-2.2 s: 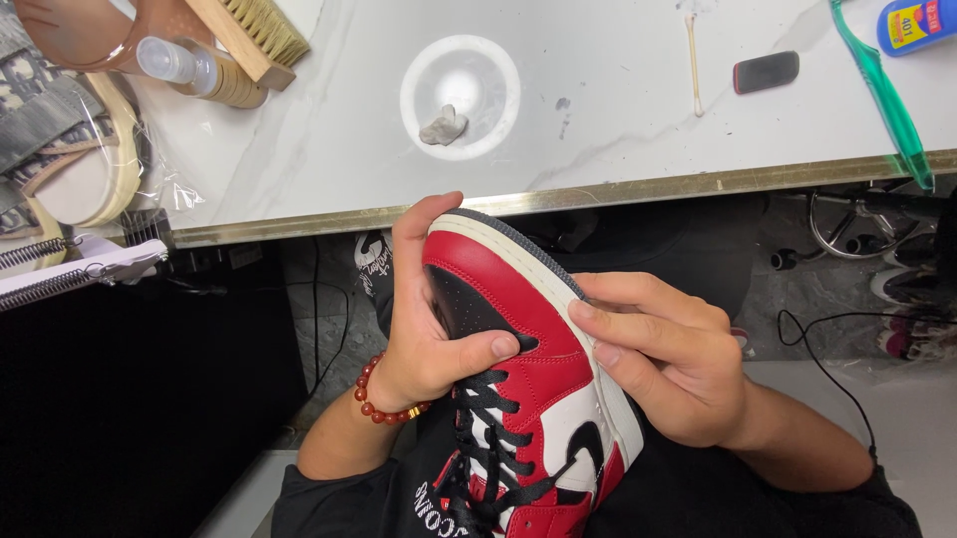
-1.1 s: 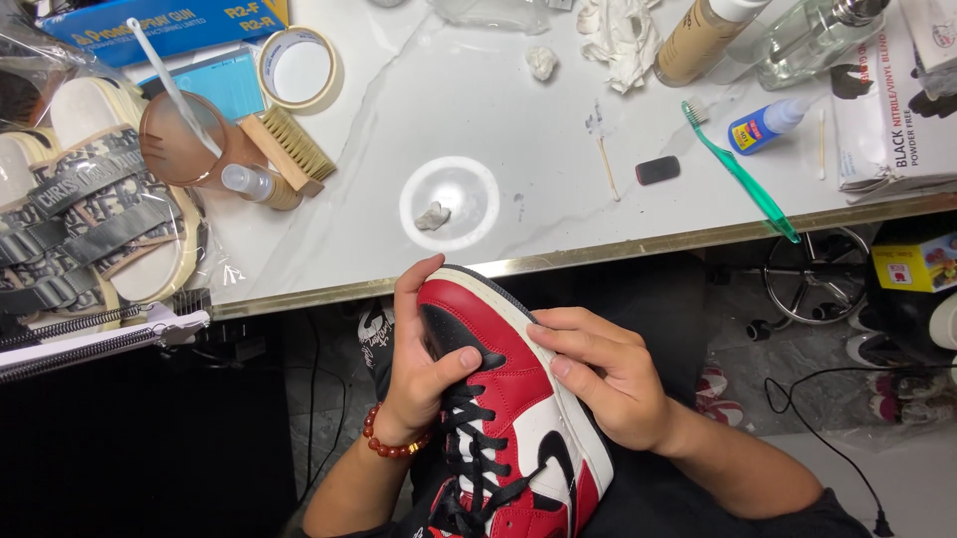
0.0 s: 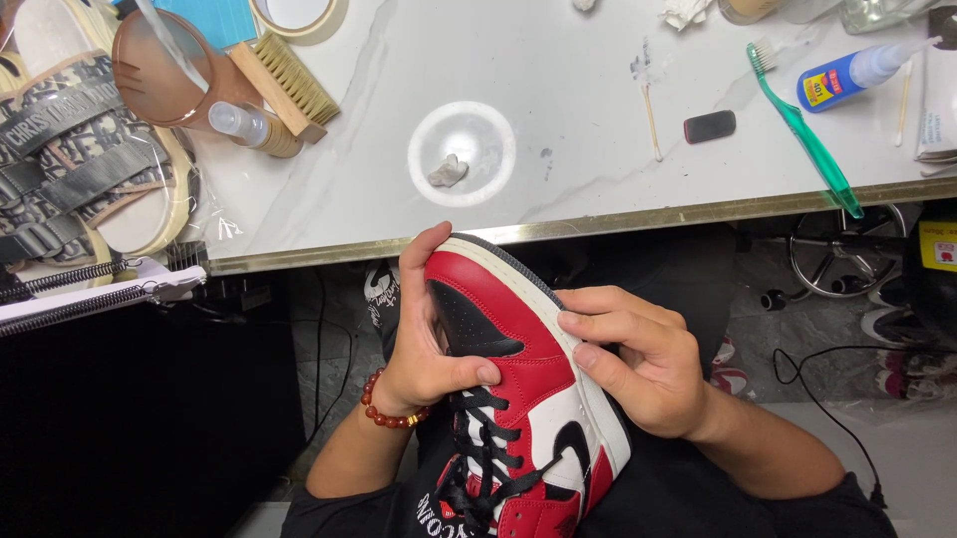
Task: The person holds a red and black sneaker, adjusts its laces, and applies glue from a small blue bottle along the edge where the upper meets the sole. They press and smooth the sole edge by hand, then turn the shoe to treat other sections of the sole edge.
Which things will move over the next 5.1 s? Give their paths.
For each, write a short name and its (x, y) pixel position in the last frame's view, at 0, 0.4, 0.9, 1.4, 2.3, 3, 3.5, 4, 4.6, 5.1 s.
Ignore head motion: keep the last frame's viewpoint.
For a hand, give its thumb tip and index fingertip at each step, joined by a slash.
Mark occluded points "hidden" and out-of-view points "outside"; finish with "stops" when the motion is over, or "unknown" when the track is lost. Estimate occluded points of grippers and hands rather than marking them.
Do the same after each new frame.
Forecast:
left hand: (497, 371)/(446, 225) (494, 368)/(442, 225) (488, 389)/(445, 237) (487, 382)/(444, 234) (487, 366)/(444, 224) (483, 359)/(439, 229) (481, 355)/(438, 229) (479, 359)/(433, 236) (488, 353)/(437, 243) (480, 339)/(435, 231)
right hand: (583, 347)/(565, 325) (583, 349)/(564, 327) (625, 320)/(613, 321) (672, 332)/(669, 351) (599, 299)/(574, 291) (565, 326)/(541, 303) (563, 327)/(541, 311) (565, 333)/(546, 306) (562, 340)/(543, 322) (562, 335)/(543, 307)

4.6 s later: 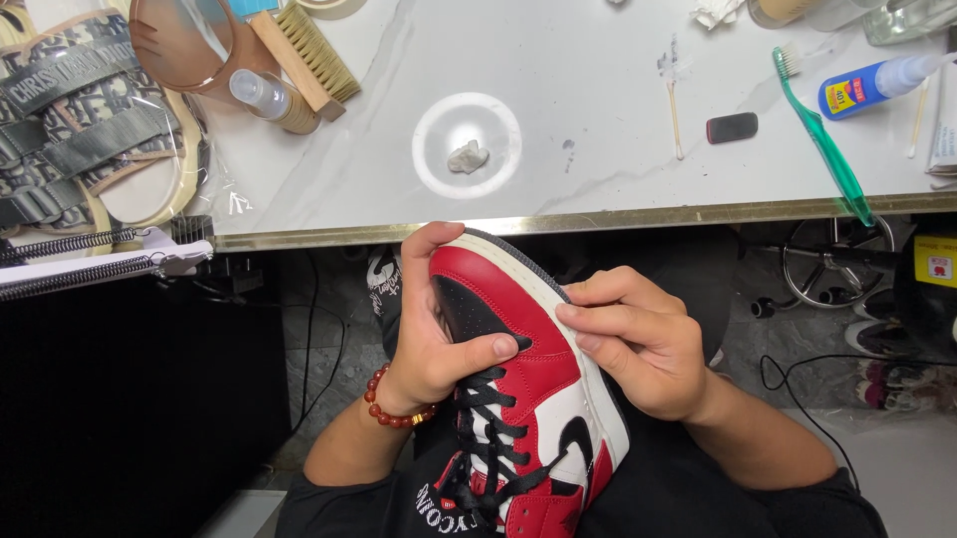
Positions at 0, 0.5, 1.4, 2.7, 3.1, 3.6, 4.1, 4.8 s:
red, black and white sneaker: (526, 396) (526, 391) (582, 306) (566, 422) (567, 429) (551, 436) (557, 427) (557, 396)
small blue glue bottle: (867, 88) (867, 88) (867, 88) (867, 88) (867, 88) (867, 88) (867, 88) (904, 76)
left hand: (509, 341)/(460, 225) (502, 326)/(458, 213) (489, 258)/(489, 168) (582, 372)/(616, 319) (573, 396)/(617, 327) (575, 388)/(620, 328) (582, 364)/(626, 321) (554, 319)/(603, 270)
right hand: (582, 332)/(565, 312) (581, 327)/(565, 297) (705, 452)/(598, 243) (643, 414)/(652, 303) (635, 419)/(645, 331) (610, 432)/(603, 355) (609, 422)/(598, 342) (862, 91)/(891, 79)

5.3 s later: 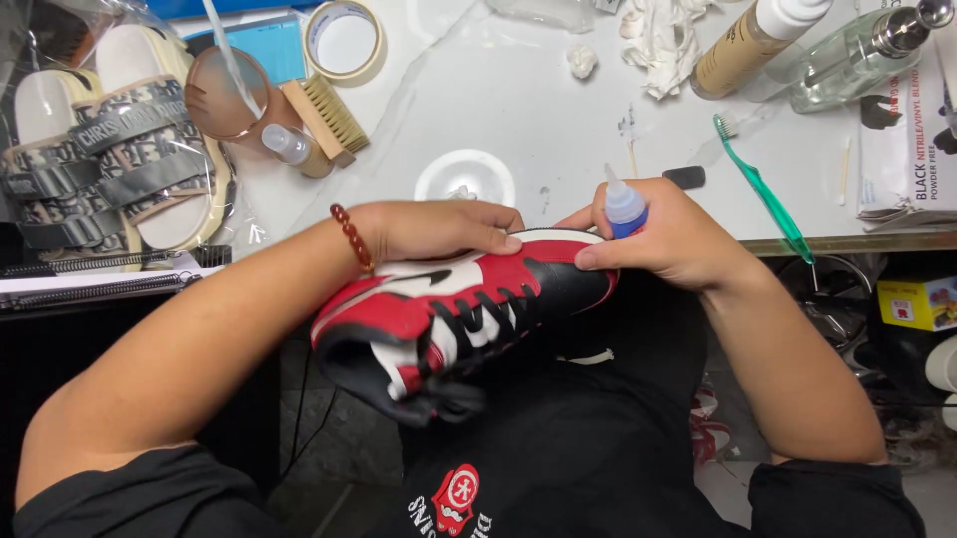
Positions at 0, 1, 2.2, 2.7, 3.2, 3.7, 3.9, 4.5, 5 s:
red, black and white sneaker: (456, 311) (410, 184) (429, 168) (436, 175) (405, 172) (372, 175) (357, 181) (384, 189) (457, 241)
small blue glue bottle: (624, 209) (559, 275) (552, 265) (569, 248) (559, 176) (557, 154) stops
left hand: (521, 240)/(525, 256) (486, 245)/(349, 192) (474, 245)/(375, 178) (469, 248)/(372, 193) (478, 257)/(360, 213) (477, 272)/(358, 228) (491, 278)/(368, 244) (514, 282)/(467, 251) (505, 312)/(499, 275)
right hand: (587, 260)/(615, 243) (513, 282)/(534, 269) (513, 274)/(535, 265) (580, 266)/(570, 239) (554, 201)/(602, 133) (564, 191)/(617, 128) (521, 273)/(533, 227) (508, 271)/(519, 241) (533, 265)/(544, 244)

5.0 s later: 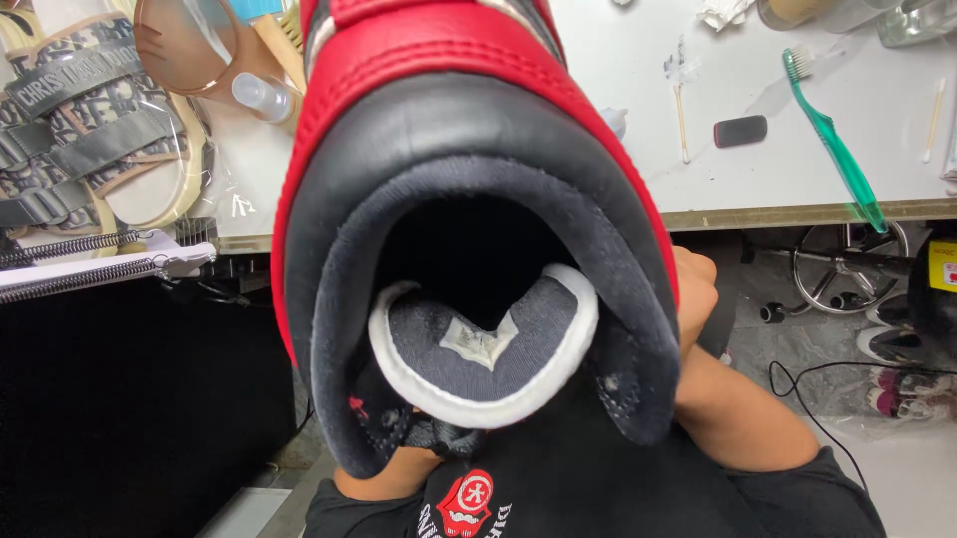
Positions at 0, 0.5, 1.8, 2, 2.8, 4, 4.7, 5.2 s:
red, black and white sneaker: (476, 239) (423, 222) (429, 179) (446, 183) (361, 148) (504, 159) (556, 200) (506, 228)
small blue glue bottle: (615, 123) (615, 123) (615, 123) (616, 146) (622, 241) (651, 301) (600, 409) (630, 379)
left hand: (528, 316)/(523, 278) (538, 314)/(523, 263) (533, 282)/(490, 257) (523, 281)/(464, 260) (500, 250)/(400, 207) (501, 280)/(326, 224) (545, 335)/(483, 276) (486, 288)/(301, 238)
right hand: (567, 275)/(583, 252) (543, 303)/(568, 203) (545, 292)/(536, 233) (553, 281)/(545, 240) (625, 257)/(630, 221) (637, 304)/(650, 261) (563, 348)/(579, 312) (583, 339)/(618, 307)

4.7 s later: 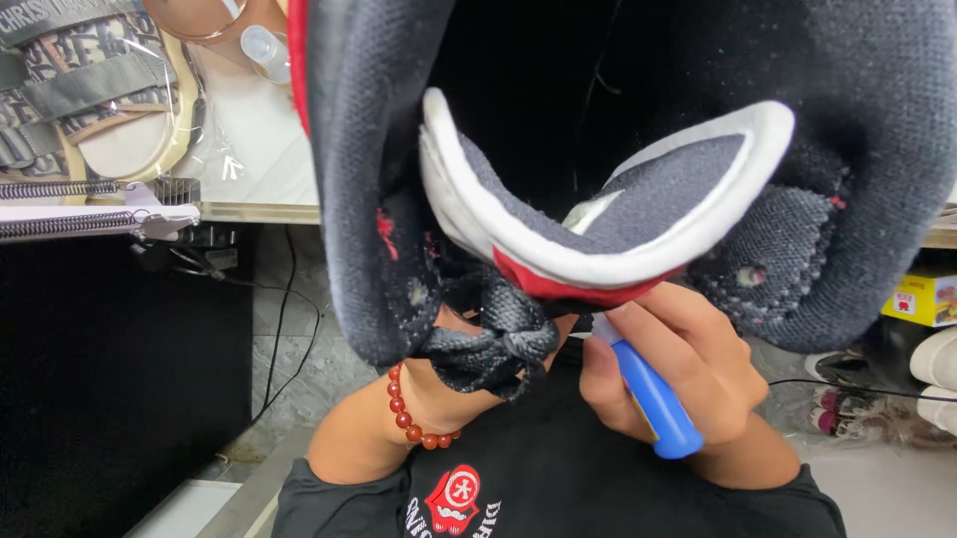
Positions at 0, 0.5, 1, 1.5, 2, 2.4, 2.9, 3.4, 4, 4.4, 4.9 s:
red, black and white sneaker: (613, 179) (591, 185) (579, 179) (575, 168) (591, 151) (594, 144) (577, 121) (609, 134) (612, 132) stops
small blue glue bottle: (646, 389) (666, 361) (665, 381) (645, 369) (623, 359) (619, 358) (648, 324) (674, 279) (676, 263) stops
left hand: (578, 317)/(527, 248) (541, 255)/(370, 165) (561, 221)/(297, 160) (596, 271)/(305, 135) (574, 224)/(349, 132) (580, 233)/(350, 132) (544, 252)/(383, 116) (542, 262)/(416, 121) (540, 266)/(426, 122) (540, 276)/(432, 123) (542, 273)/(440, 125)
right hand: (596, 331)/(621, 295) (616, 325)/(653, 297) (614, 319)/(651, 299) (578, 318)/(626, 284) (574, 315)/(625, 306) (571, 319)/(624, 299) (602, 298)/(646, 280) (613, 270)/(667, 281) (620, 258)/(662, 273) (614, 248)/(660, 266) (614, 242)/(654, 261)

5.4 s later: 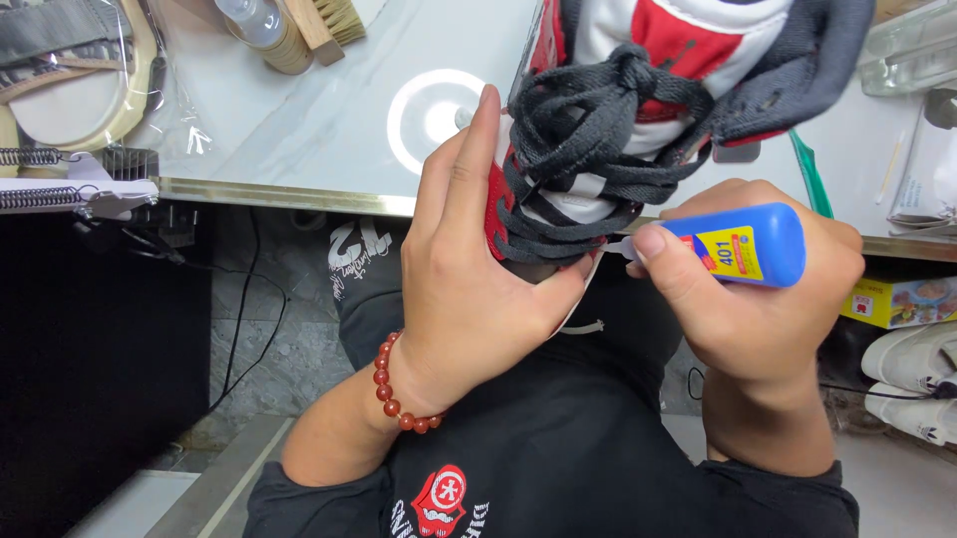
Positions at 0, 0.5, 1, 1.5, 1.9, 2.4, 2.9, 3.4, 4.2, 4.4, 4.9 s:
red, black and white sneaker: (636, 112) (589, 69) (598, 47) (598, 42) (602, 34) (562, 40) (508, 49) (507, 59) (509, 92) (511, 94) (523, 89)
small blue glue bottle: (721, 247) (693, 121) (681, 79) (694, 71) (708, 81) (783, 131) (729, 130) (791, 105) stops
left hand: (591, 248)/(483, 86) (574, 191)/(474, 41) (567, 174)/(480, 28) (572, 171)/(479, 28) (574, 174)/(479, 19) (565, 179)/(481, 38) (577, 213)/(490, 72) (581, 246)/(492, 84) (591, 271)/(498, 108) (593, 270)/(503, 121) (587, 260)/(516, 107)
right hand: (647, 224)/(674, 233) (621, 160)/(640, 170) (610, 147)/(626, 151) (624, 145)/(637, 152) (633, 154)/(649, 164) (790, 149)/(737, 155) (680, 163)/(746, 135) (694, 198)/(803, 143) (594, 310)/(624, 227) (595, 310)/(623, 228) (590, 319)/(624, 231)

